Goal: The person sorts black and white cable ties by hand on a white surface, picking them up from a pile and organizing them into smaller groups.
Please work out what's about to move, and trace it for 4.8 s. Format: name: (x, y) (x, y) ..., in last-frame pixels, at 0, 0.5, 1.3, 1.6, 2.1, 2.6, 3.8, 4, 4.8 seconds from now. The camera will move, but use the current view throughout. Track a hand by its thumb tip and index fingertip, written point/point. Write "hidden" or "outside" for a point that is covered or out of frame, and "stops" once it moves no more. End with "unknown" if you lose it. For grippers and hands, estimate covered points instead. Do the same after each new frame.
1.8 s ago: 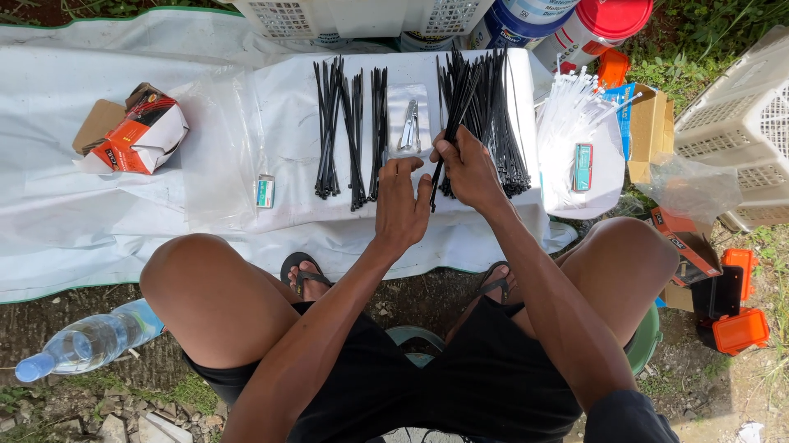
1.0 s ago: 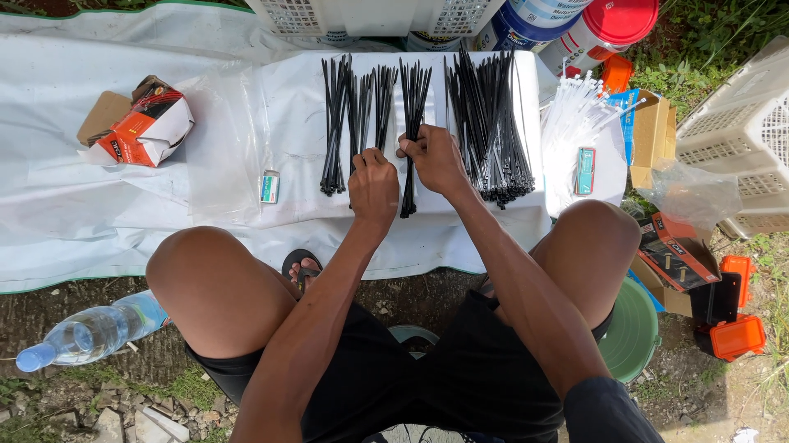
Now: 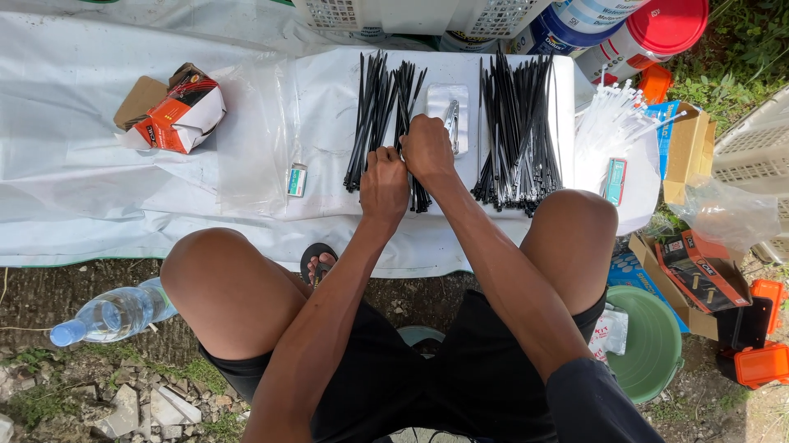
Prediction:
bundle of black cable ties: (408, 135) (416, 140) (454, 138) stops
small bundle of black cable ties: (386, 123) (405, 135) stops
thin bunch of black cable ties: hidden hidden hidden (512, 129) (517, 128) (515, 112) (512, 111) (503, 112) (481, 105)
left hand: (394, 163)/(391, 157) (401, 167)/(389, 164) (484, 173)/(482, 161) (489, 170)/(489, 160) (506, 155)/(510, 154) (517, 148)/(515, 146) (483, 136)/(490, 148) (469, 133)/(482, 147) (494, 136)/(499, 151)
right hand: (404, 138)/(413, 139) (422, 128)/(425, 126) (498, 182)/(522, 174) (493, 176)/(503, 174) (508, 164)/(510, 169) (509, 163)/(508, 158) (504, 161)/(505, 159) (510, 156)/(509, 155) (503, 159)/(504, 156)

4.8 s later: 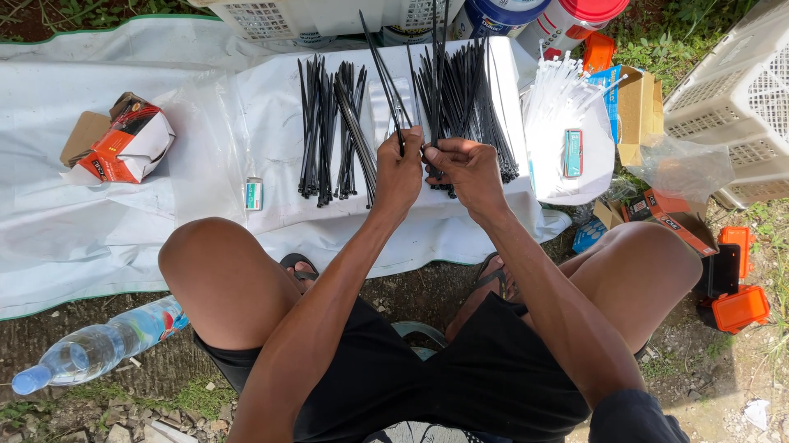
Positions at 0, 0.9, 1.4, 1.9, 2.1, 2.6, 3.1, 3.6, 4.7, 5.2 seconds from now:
thin bunch of black cable ties: (397, 101) (376, 108) (360, 106) (475, 127) (442, 107) (368, 103) (383, 111) (412, 110) (404, 106) (402, 104)
handful of black cable ties: hidden hidden hidden hidden hidden (458, 118) (456, 116) (455, 115) (445, 106) (454, 106)
left hand: (415, 129)/(424, 143) (392, 127)/(406, 140) (375, 125)/(394, 146) (449, 167)/(450, 174) (422, 145)/(439, 155) (386, 123)/(402, 137) (416, 137)/(418, 149) (446, 153)/(441, 155) (443, 149)/(439, 145) (412, 139)/(427, 151)
right hand: (426, 150)/(430, 147) (429, 151)/(430, 148) (409, 192)/(411, 185) (449, 133)/(441, 147) (440, 131)/(448, 119) (437, 182)/(455, 171) (464, 156)/(455, 167) (461, 162)/(454, 166) (447, 160)/(432, 171) (454, 157)/(437, 168)

